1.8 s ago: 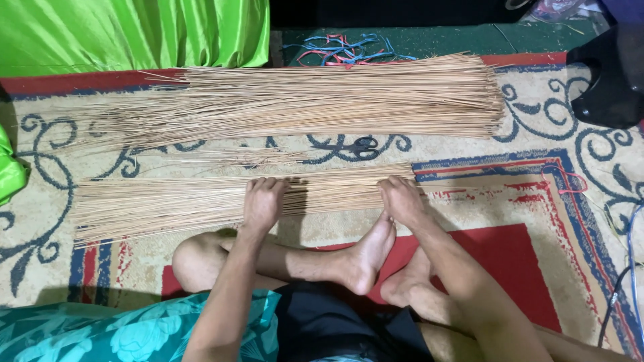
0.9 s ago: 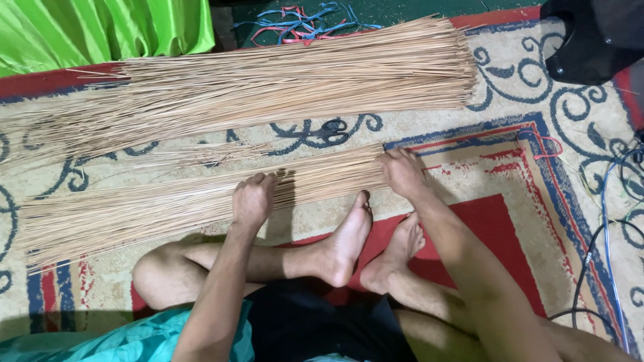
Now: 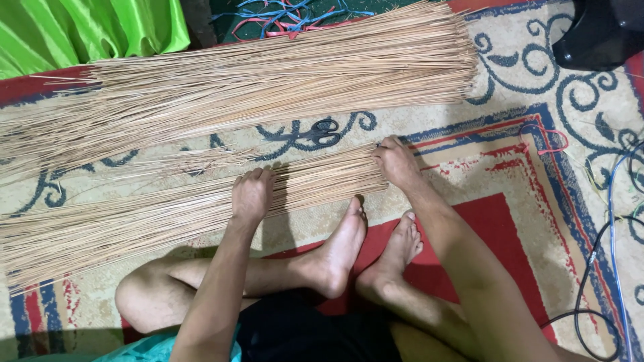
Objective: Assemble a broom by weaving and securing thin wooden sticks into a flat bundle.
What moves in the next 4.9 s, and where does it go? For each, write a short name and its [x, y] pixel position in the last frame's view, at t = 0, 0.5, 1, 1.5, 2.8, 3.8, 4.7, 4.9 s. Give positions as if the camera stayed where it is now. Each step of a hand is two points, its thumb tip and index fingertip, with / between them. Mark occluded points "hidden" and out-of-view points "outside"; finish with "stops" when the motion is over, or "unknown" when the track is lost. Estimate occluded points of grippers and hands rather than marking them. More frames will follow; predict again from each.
long thin wooden stick: hidden hidden [284, 172] [281, 174] [256, 195] [295, 188] [325, 186] [365, 180]
left hand: [273, 181]/[272, 178] [274, 178]/[274, 173] [270, 179]/[270, 181] [266, 186]/[268, 186] [295, 199]/[296, 201] [271, 203]/[274, 207] [287, 198]/[286, 202] [269, 203]/[270, 208]
right hand: [374, 161]/[374, 158] [379, 154]/[380, 153] [383, 148]/[390, 140] [378, 152]/[386, 140] [320, 198]/[313, 196] [326, 197]/[325, 196] [314, 197]/[311, 196] [338, 190]/[333, 188]

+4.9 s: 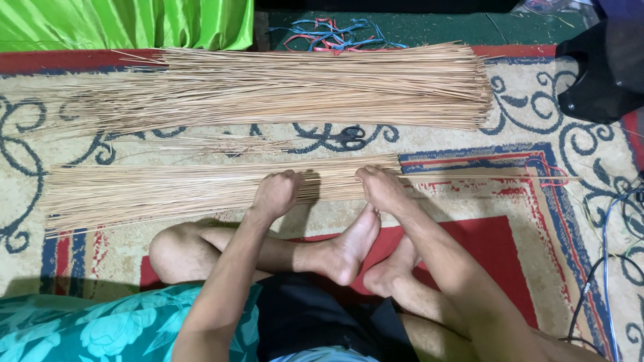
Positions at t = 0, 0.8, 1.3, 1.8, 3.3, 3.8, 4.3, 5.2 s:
black-handled scissors: [340, 137] [340, 137] [340, 137] [340, 137] [297, 155] [294, 158] [296, 163] [342, 140]
long thin wooden stick: [387, 176] [434, 182] [410, 187] [397, 191] [371, 197] [370, 196] [366, 195] [390, 197]
left hand: [298, 185]/[298, 190] [284, 180]/[288, 177] [290, 171]/[287, 159] [279, 171]/[281, 166] [282, 171]/[285, 165] stops
right hand: [362, 182]/[357, 181] [357, 181]/[354, 181] [346, 178]/[341, 181] [343, 172]/[334, 176] [309, 168]/[320, 154] [303, 168]/[312, 153] [305, 170]/[310, 152] [361, 144]/[364, 141]

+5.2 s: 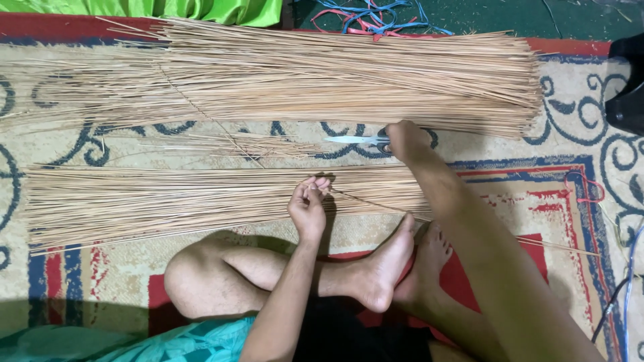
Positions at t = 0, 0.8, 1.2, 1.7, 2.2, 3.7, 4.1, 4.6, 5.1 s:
long thin wooden stick: [433, 220] [446, 198] [454, 191] hidden hidden hidden hidden hidden hidden
left hand: [311, 185]/[315, 177] [254, 166]/[255, 159] [319, 202]/[317, 184] [287, 201]/[286, 201] [297, 207]/[300, 206] [326, 201]/[324, 201] [330, 200]/[328, 200] [324, 198]/[321, 195] [322, 200]/[320, 194]
right hand: [391, 147]/[395, 143] [382, 196]/[377, 199] [343, 202]/[343, 201] [382, 204]/[379, 201] [354, 211]/[355, 210] [434, 197]/[428, 194] [439, 198]/[440, 189] [428, 190]/[430, 183] [428, 192]/[430, 184]

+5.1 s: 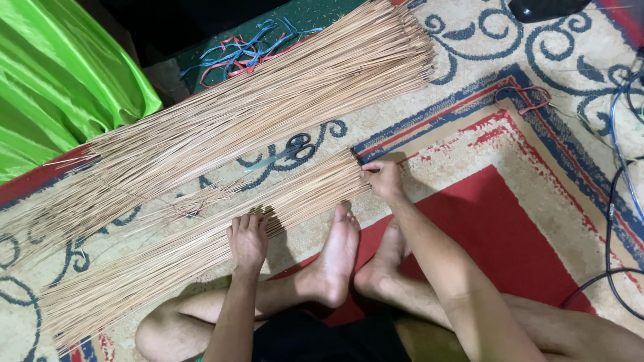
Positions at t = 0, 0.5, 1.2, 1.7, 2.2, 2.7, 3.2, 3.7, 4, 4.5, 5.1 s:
left hand: [267, 223]/[262, 219] [265, 224]/[259, 221] [184, 231]/[182, 228] [165, 223]/[162, 220] [181, 203]/[178, 201] [181, 184]/[176, 182] [176, 190]/[175, 187] [216, 210]/[217, 200] [200, 240]/[206, 237] [251, 232]/[252, 232] [238, 236]/[238, 235]
right hand: [361, 175]/[360, 167] [361, 164]/[359, 159] [214, 210]/[213, 208] [200, 208]/[207, 208] [229, 187]/[235, 185] [212, 166]/[211, 163] [206, 165]/[206, 163] [221, 200]/[222, 198] [272, 196]/[272, 194] [266, 224]/[268, 221] [316, 202]/[315, 198]

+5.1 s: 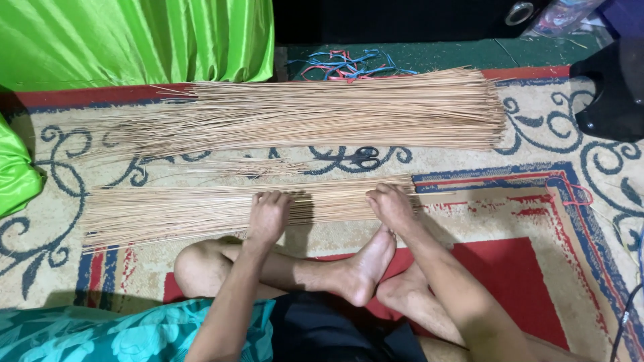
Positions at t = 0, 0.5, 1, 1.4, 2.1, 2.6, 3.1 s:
left hand: [290, 205]/[290, 203] [317, 203]/[316, 203] [325, 203]/[322, 201] [329, 201]/[327, 200] [329, 201]/[327, 200] [329, 205]/[327, 196] [329, 192]/[329, 181]
right hand: [367, 202]/[366, 199] [375, 201]/[371, 199] [410, 198]/[405, 195] [414, 195]/[411, 190] [412, 195]/[409, 191] [418, 193]/[413, 190] [421, 189]/[419, 186]

